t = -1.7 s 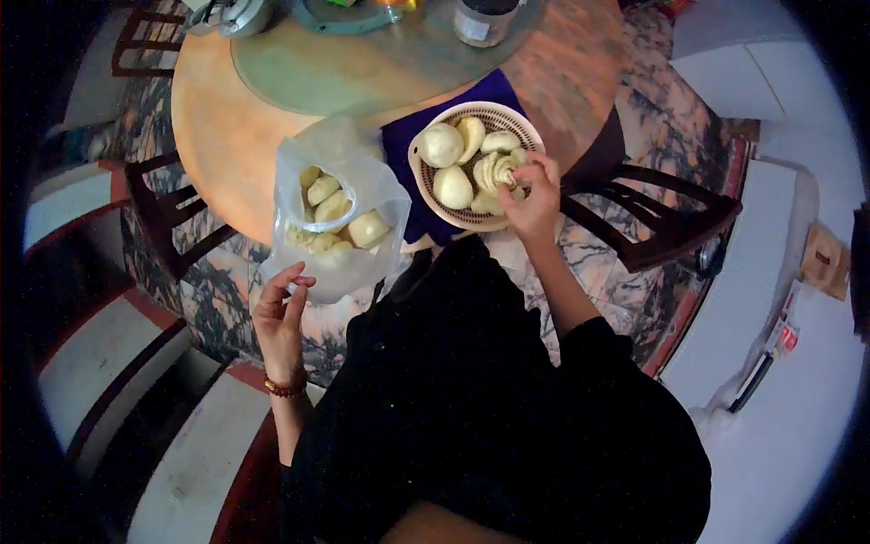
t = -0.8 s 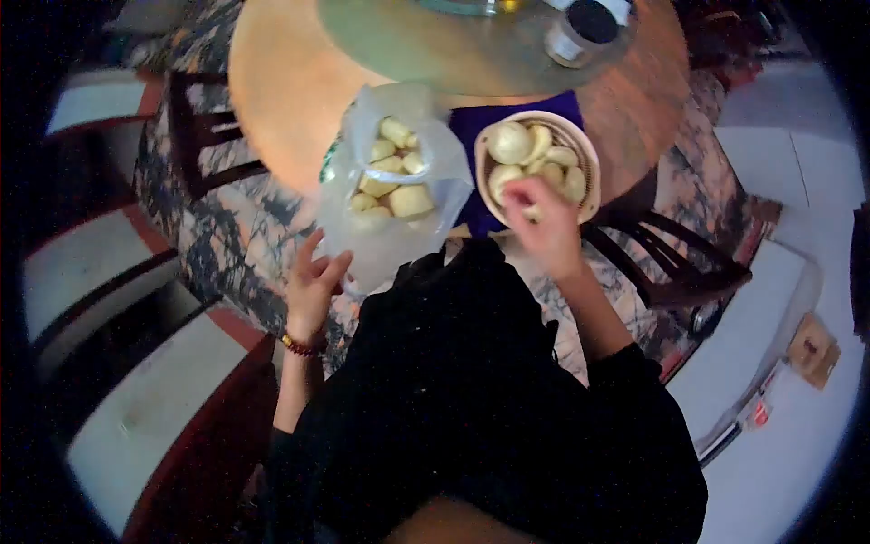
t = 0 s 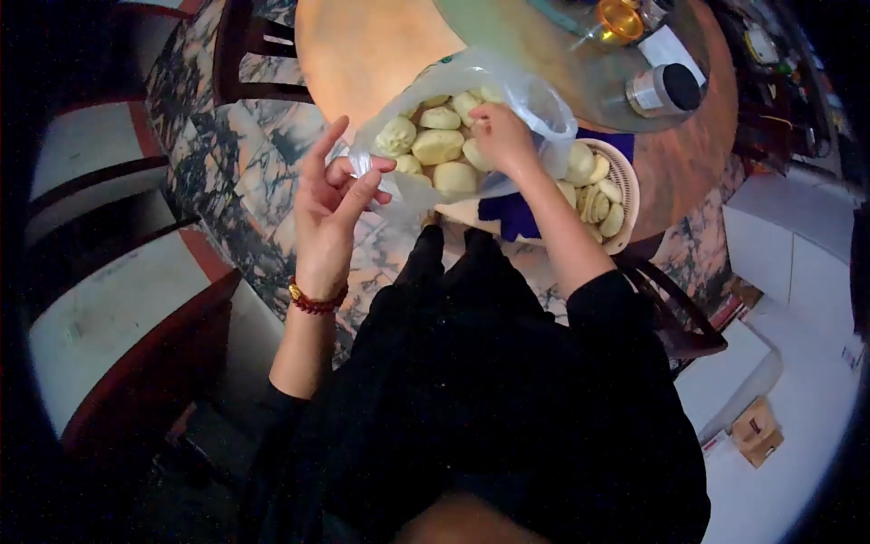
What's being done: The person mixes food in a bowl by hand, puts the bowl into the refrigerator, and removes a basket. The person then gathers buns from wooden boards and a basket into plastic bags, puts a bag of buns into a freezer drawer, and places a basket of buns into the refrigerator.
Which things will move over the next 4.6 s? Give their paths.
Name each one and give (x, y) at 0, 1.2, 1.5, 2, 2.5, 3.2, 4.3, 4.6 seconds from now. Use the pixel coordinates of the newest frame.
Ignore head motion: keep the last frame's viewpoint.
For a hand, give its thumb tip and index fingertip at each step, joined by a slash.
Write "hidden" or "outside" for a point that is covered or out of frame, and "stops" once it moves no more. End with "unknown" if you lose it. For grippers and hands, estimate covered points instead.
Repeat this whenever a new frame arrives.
translucent plastic bag of buns: (449, 139) (429, 122) (428, 124) (498, 145) (511, 151) (462, 125) (436, 146) (443, 129)
smooth pale steamed bun: hidden (466, 115) (468, 111) (549, 241) (633, 187) (627, 182) stops
left hand: (377, 173)/(348, 127) (386, 165)/(354, 108) (378, 164)/(348, 111) (416, 177)/(401, 125) (427, 174)/(411, 125) (375, 155)/(352, 103) (356, 248)/(363, 242) (345, 232)/(350, 207)
right hand: (478, 124)/(477, 115) (467, 126)/(477, 117) (471, 126)/(472, 104) (558, 268)/(550, 219) (633, 196)/(639, 191) (527, 140)/(547, 110) (545, 221)/(543, 221) (559, 193)/(567, 187)

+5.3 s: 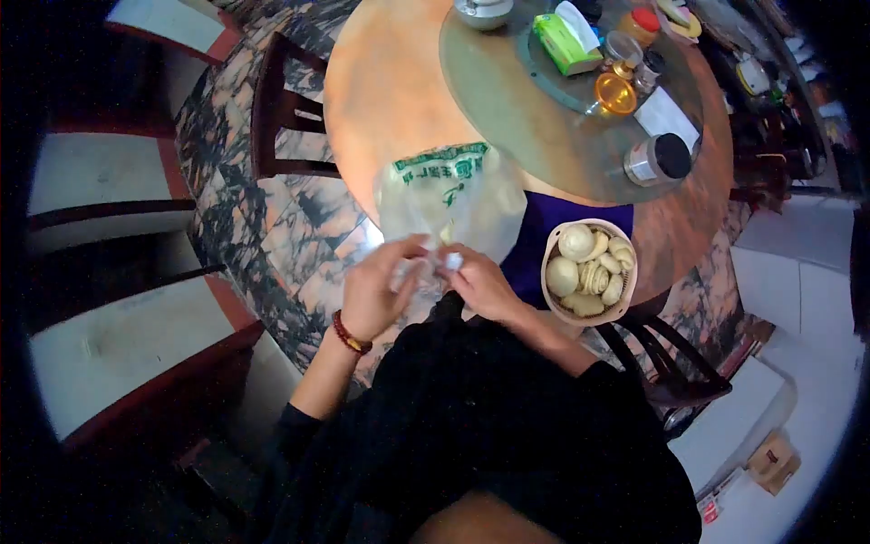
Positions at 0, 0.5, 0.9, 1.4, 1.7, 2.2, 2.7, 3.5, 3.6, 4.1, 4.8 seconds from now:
translucent plastic bag of buns: (449, 204) (452, 198) (457, 198) (567, 405) (686, 455) (766, 398) (799, 369) (775, 321) (771, 318) (760, 327) (762, 323)
white lower freezer door: hidden hidden hidden hidden hidden hidden hidden (816, 257) (812, 255) (796, 304) (771, 344)
left hand: (417, 266)/(416, 240) (459, 224)/(476, 241) (430, 206)/(439, 204) (546, 439)/(565, 418) (679, 510)/(709, 477) (783, 398)/(789, 380) (804, 365)/(802, 361) (776, 340)/(772, 334) (773, 338)/(768, 334) (764, 347)/(758, 344) (765, 338)/(758, 338)
right hand: (447, 272)/(443, 258) (441, 286)/(445, 269) (538, 339)/(544, 329) (599, 447)/(602, 441) (633, 474)/(629, 474) (626, 470)/(627, 469) (679, 435)/(678, 437) (795, 279)/(795, 274) (793, 269)/(793, 265) (775, 279)/(774, 277) (755, 370)/(755, 366)

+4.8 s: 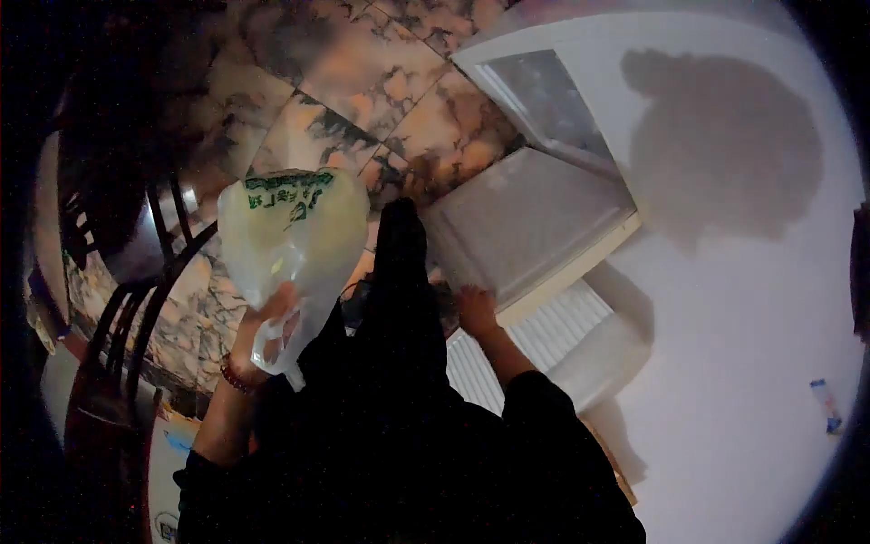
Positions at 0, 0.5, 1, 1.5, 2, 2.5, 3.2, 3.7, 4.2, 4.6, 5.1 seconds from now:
translucent plastic bag of buns: (292, 245) (309, 250) (326, 258) (283, 238) (484, 107) (495, 92) (488, 93) (494, 83) (485, 85) stops
white lower freezer door: (527, 231) (512, 259) stops
translucent freezer drawer: (557, 109) (553, 87) (531, 97) (485, 110) (485, 110) (485, 110) (485, 110) (485, 110) (485, 110) (479, 105) (487, 100)
left hand: (270, 299)/(285, 286) (270, 312)/(289, 297) (297, 320)/(318, 304) (309, 332)/(324, 313) (548, 193)/(535, 199) (527, 137)/(503, 126) (471, 120)/(459, 103) (462, 94)/(473, 62) (459, 122)/(462, 111) (448, 134)/(440, 132) (328, 266)/(324, 262)
right hand: (461, 298)/(462, 287) (596, 98)/(598, 91) (550, 119)/(544, 114) (479, 160)/(454, 155) (581, 197)/(571, 189) (559, 154)/(560, 145) (511, 108)/(504, 80) (507, 126)/(527, 104) (493, 135)/(496, 121) (475, 131)/(479, 125) (494, 133)/(485, 128)

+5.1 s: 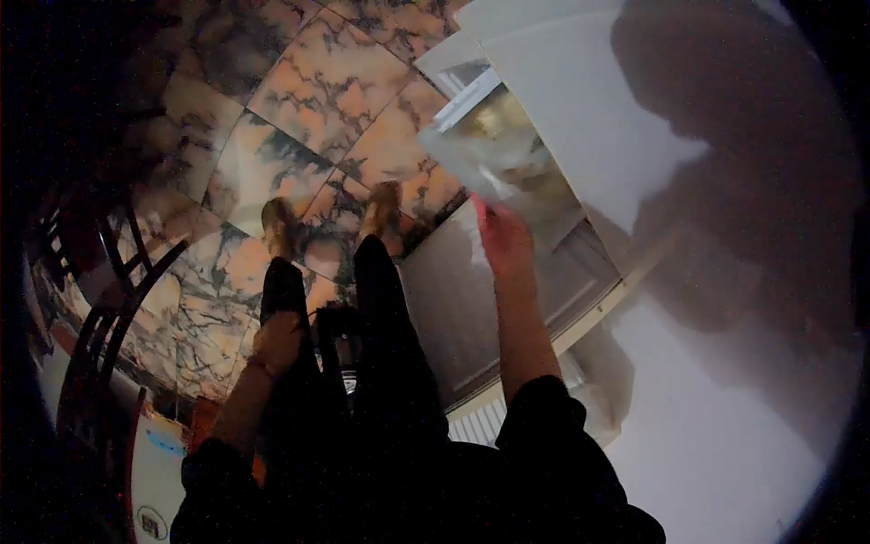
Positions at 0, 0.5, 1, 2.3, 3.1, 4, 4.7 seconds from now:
white lower freezer door: (489, 296) (489, 296) (489, 296) (499, 279) (425, 175) (464, 80) (464, 80)
translucent freezer drawer: (500, 156) (523, 127) (523, 127) (523, 127) hidden hidden hidden
left hand: (298, 327)/(295, 320) (265, 342)/(265, 330) (165, 358)/(168, 356) (182, 409)/(191, 407) unknown
right hand: (502, 202)/(492, 192) (531, 271)/(569, 250) (467, 334)/(495, 327) (514, 365)/(495, 355) (242, 270)/(244, 272) (191, 316)/(200, 308) unknown

